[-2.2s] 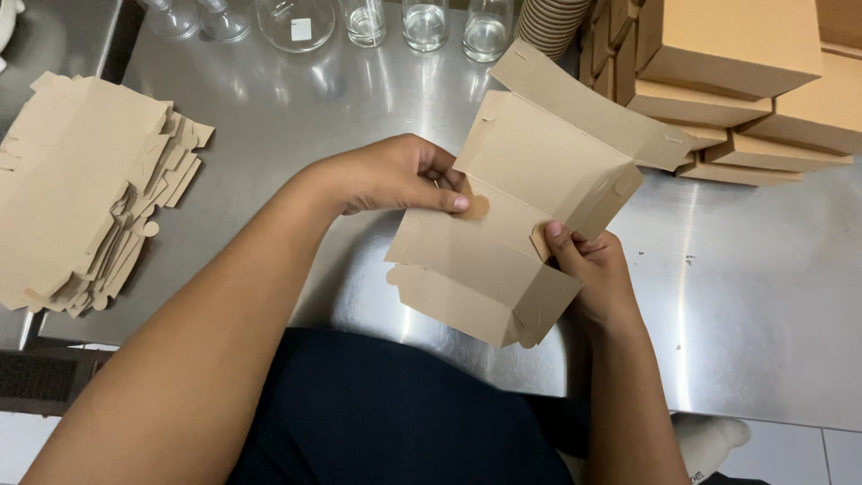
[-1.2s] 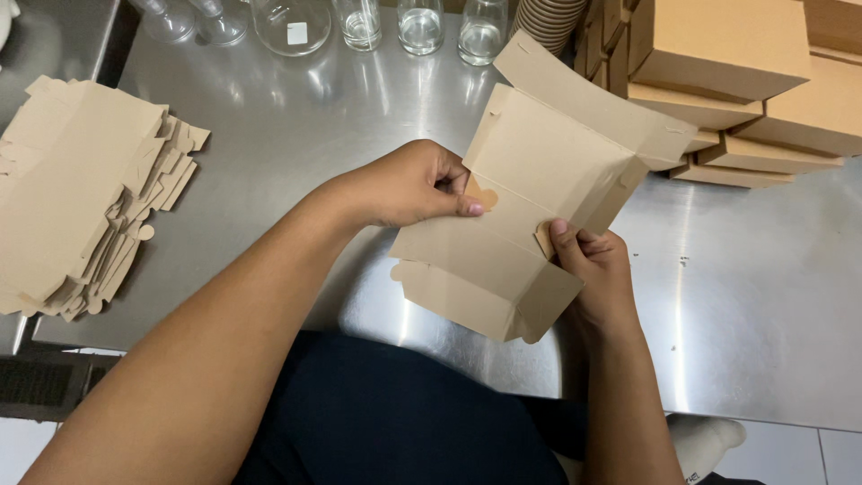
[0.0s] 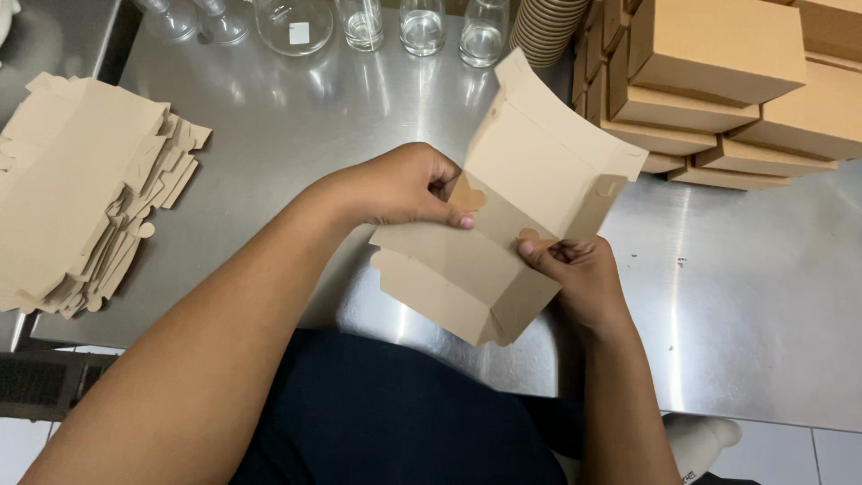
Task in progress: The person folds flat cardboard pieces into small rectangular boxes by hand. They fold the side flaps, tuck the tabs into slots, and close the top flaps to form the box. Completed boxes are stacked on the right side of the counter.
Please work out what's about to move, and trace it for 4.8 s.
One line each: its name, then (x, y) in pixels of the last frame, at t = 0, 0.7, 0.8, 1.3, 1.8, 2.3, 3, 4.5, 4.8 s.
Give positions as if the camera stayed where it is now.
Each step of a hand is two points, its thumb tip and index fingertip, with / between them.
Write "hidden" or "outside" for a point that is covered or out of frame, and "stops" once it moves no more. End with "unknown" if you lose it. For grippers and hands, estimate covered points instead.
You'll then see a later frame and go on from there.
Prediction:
brown cardboard box blank: (509, 210) (515, 214) (519, 207) (515, 202) (499, 200) (494, 193) (480, 196) (463, 222) (452, 237)
left hand: (476, 229)/(442, 218) (476, 218)/(447, 218) (474, 217)/(446, 216) (476, 200)/(445, 203) (454, 177)/(436, 206) (443, 179)/(456, 170) (417, 189)/(430, 167) (406, 258)/(388, 222) (415, 264)/(406, 248)
right hand: (513, 245)/(517, 240) (507, 243)/(518, 227) (519, 234)/(528, 224) (512, 244)/(521, 232) (538, 230)/(527, 246) (571, 210)/(537, 225) (544, 232)/(535, 218) (499, 248)/(537, 200) (492, 255)/(525, 207)

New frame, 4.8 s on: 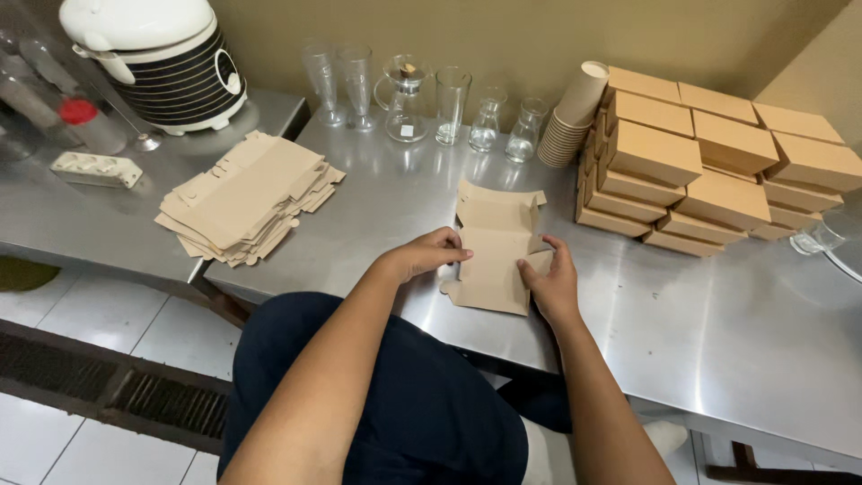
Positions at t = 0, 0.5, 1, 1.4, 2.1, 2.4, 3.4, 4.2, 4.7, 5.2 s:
brown cardboard box blank: (494, 245) (461, 196) (465, 181) (480, 180) (473, 173) (472, 180) (471, 178) (482, 181) (479, 185) (476, 169)
left hand: (471, 254)/(463, 251) (431, 202)/(435, 205) (463, 183)/(467, 170) (462, 179)/(472, 176) (463, 163)/(470, 169) (466, 192)/(472, 190) (461, 176)/(474, 184) (462, 184)/(472, 192) (461, 182)/(447, 202) (464, 186)/(453, 193)
right hand: (520, 261)/(543, 234) (486, 200)/(494, 192) (498, 187)/(501, 184) (520, 184)/(521, 183) (479, 193)/(481, 182) (474, 196)/(478, 195) (479, 197)/(482, 207) (507, 187)/(503, 203) (507, 190)/(508, 208) (480, 194)/(484, 188)

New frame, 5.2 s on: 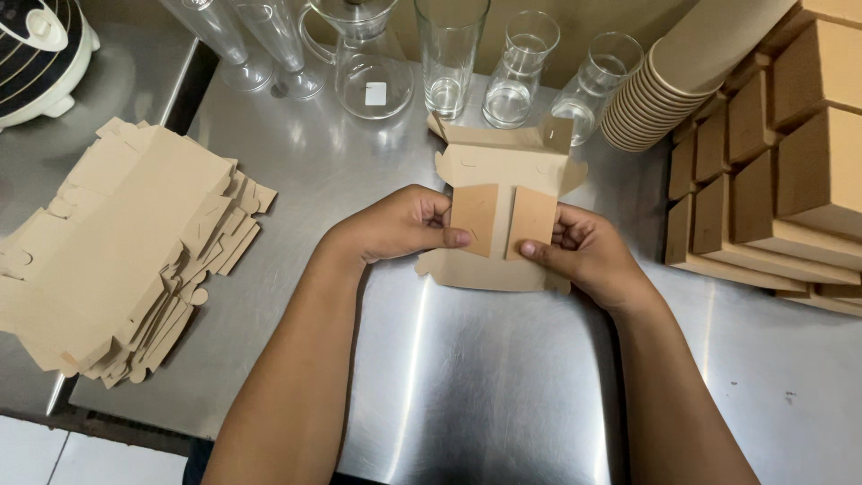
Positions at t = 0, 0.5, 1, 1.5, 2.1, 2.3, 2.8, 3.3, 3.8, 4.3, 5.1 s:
brown cardboard box blank: (504, 199) (503, 212) (503, 217) (501, 216) (501, 212) (499, 211) (498, 206) (491, 202) (478, 214) (449, 289) (444, 240)
left hand: (482, 240)/(464, 244) (484, 227)/(483, 224) (485, 224)/(474, 233) (485, 220)/(469, 233) (485, 255)/(489, 220) (488, 246)/(487, 198) (494, 233)/(491, 190) (484, 228)/(458, 164) (346, 146)/(344, 108) (472, 248)/(502, 199) (448, 181)/(452, 180)
right hand: (511, 247)/(518, 231) (526, 223)/(523, 256) (540, 214)/(535, 260) (505, 257)/(503, 246) (505, 250)/(504, 242) (509, 248)/(507, 236) (514, 249)/(532, 196) (507, 252)/(540, 173) (533, 224)/(546, 221) (538, 287)/(501, 278) (548, 212)/(555, 186)

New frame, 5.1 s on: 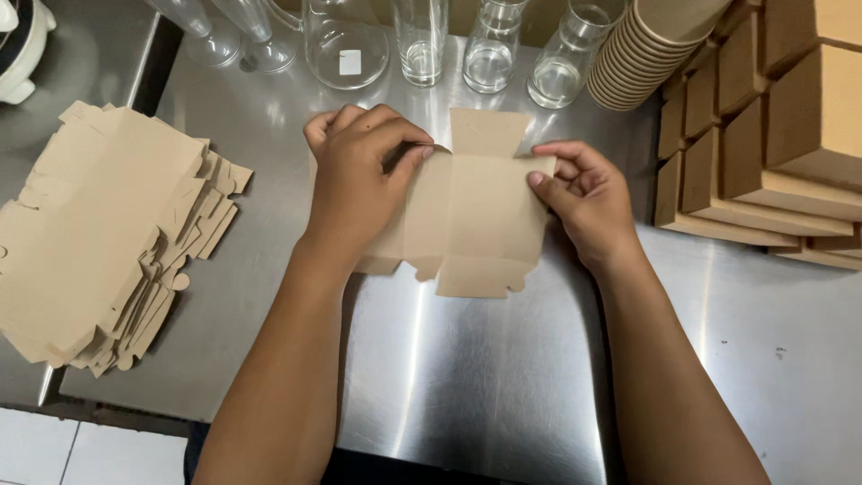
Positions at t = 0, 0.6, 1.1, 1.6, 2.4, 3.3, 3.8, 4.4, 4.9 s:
brown cardboard box blank: (428, 213) (448, 265) (477, 214) (480, 239) (483, 243) (484, 252) (482, 253) (474, 260) (471, 266)
left hand: (428, 149)/(431, 148) (425, 181)/(446, 155) (419, 134)/(428, 137) (436, 149)/(451, 120) (448, 140)/(456, 138) (460, 153)/(438, 161) (462, 151)/(442, 161) (469, 158)/(447, 165) (471, 173)/(453, 167)
right hand: (535, 179)/(541, 152) (539, 183)/(535, 161) (562, 159)/(567, 140) (548, 167)/(558, 160) (552, 160)/(553, 171) (582, 149)/(568, 153) (586, 162)/(572, 155) (533, 179)/(560, 148) (550, 162)/(554, 175)

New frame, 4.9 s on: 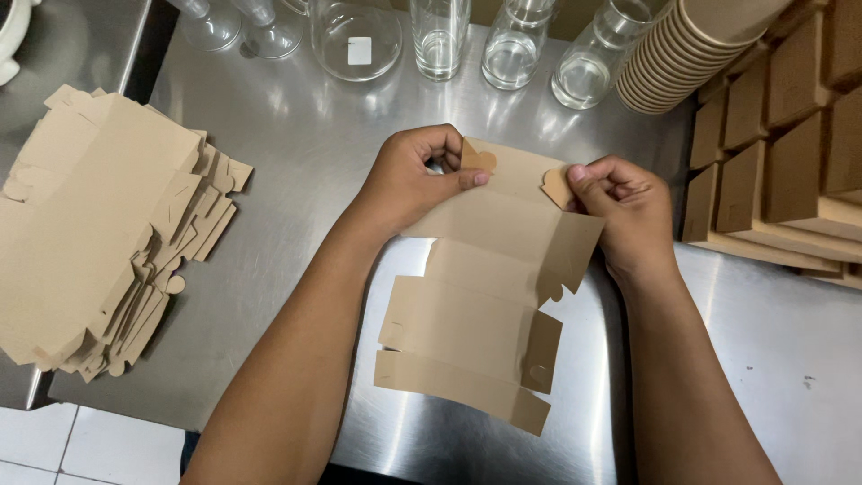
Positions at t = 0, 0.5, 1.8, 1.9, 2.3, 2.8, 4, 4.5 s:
brown cardboard box blank: (482, 278) (469, 281) (471, 287) (471, 291) (483, 283) (504, 262) (494, 253) (452, 277)
left hand: (487, 180)/(467, 172) (484, 182)/(478, 163) (475, 168)/(460, 174) (476, 159)/(461, 173) (476, 176)/(475, 158) (475, 169)/(481, 126) (460, 157)/(464, 94) (479, 186)/(484, 142)
right hand: (571, 168)/(574, 182) (539, 207)/(556, 206) (543, 210)/(556, 217) (539, 207)/(552, 217) (577, 167)/(566, 200) (569, 173)/(583, 159) (569, 175)/(576, 137) (535, 241)/(531, 220)

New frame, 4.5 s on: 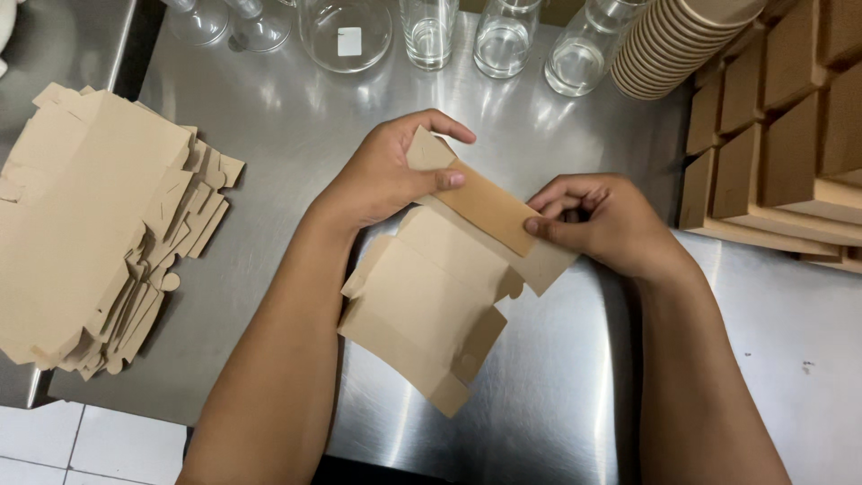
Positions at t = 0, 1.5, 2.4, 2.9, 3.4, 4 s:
brown cardboard box blank: (447, 269) (474, 300) (457, 270) (474, 253) (491, 225) (480, 239)
left hand: (472, 176)/(476, 132) (502, 218)/(484, 231) (478, 165)/(458, 177) (484, 149)/(464, 165) (448, 170)/(442, 70) (456, 115)/(461, 140)
right hand: (530, 231)/(526, 211) (523, 231)/(538, 247) (538, 206)/(559, 234) (572, 163)/(585, 184) (569, 179)/(586, 123) (539, 184)/(552, 180)

